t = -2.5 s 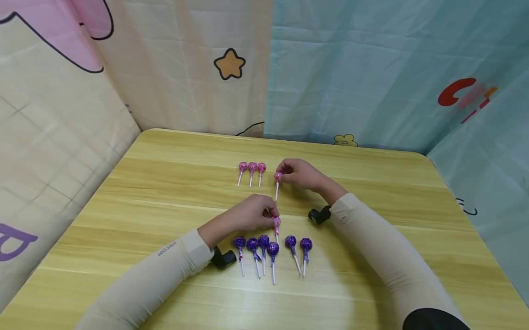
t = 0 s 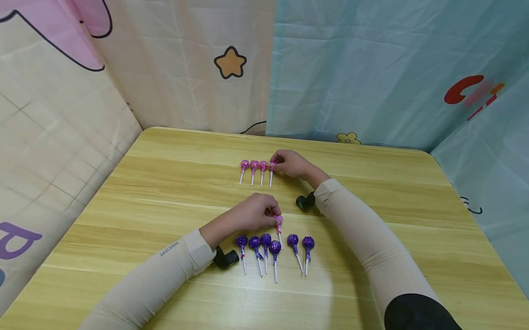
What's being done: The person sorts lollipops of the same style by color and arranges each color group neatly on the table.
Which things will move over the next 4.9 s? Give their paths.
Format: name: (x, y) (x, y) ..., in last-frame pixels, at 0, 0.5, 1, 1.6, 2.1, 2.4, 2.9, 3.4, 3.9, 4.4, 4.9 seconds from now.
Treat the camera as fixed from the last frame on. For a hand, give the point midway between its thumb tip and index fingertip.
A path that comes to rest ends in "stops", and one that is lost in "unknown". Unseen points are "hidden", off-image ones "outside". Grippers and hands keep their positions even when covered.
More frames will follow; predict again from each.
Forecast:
right hand: (269, 166) (270, 166) (270, 166) (275, 164) (281, 170) (288, 180) (300, 203) (302, 228) (304, 241) (306, 245) (306, 245)

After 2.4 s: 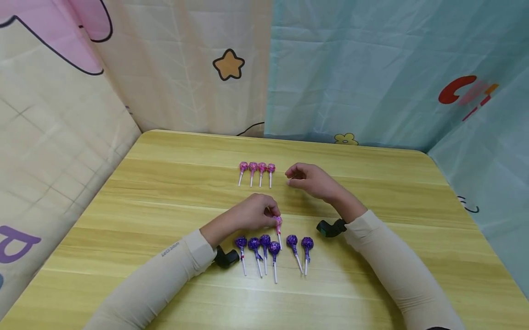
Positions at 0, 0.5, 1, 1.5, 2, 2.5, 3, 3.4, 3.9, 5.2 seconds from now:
pink lollipop: (279, 226) (279, 226) (278, 226) (279, 226) (279, 226) (279, 226) (279, 222) (279, 206) (282, 192) (282, 168)
left hand: (277, 224) (277, 224) (276, 223) (276, 224) (276, 224) (277, 223) (277, 218) (279, 201) (282, 186) (282, 162)
right hand: (286, 180) (298, 202) (300, 227) (302, 240) stops

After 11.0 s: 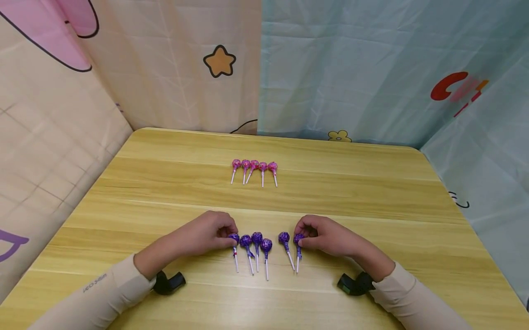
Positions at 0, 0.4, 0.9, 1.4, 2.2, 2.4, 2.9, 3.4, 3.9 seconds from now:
purple lollipop: (299, 247) (299, 248) (299, 248) (299, 245) (288, 222) (280, 217) (264, 206) (253, 191) (242, 183)
right hand: (296, 242) (296, 243) (296, 242) (296, 239) (285, 216) (277, 212) (260, 202) (250, 185) (238, 177)

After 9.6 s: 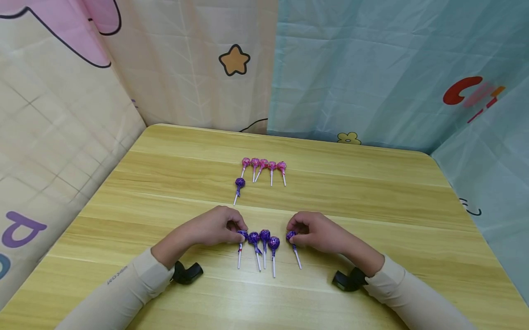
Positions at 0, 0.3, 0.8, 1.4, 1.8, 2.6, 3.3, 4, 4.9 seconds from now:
purple lollipop: (241, 244) (241, 243) (241, 244) (247, 218) (246, 200) (248, 186) stops
left hand: (241, 240) (241, 240) (241, 239) (247, 214) (245, 196) (249, 182) stops

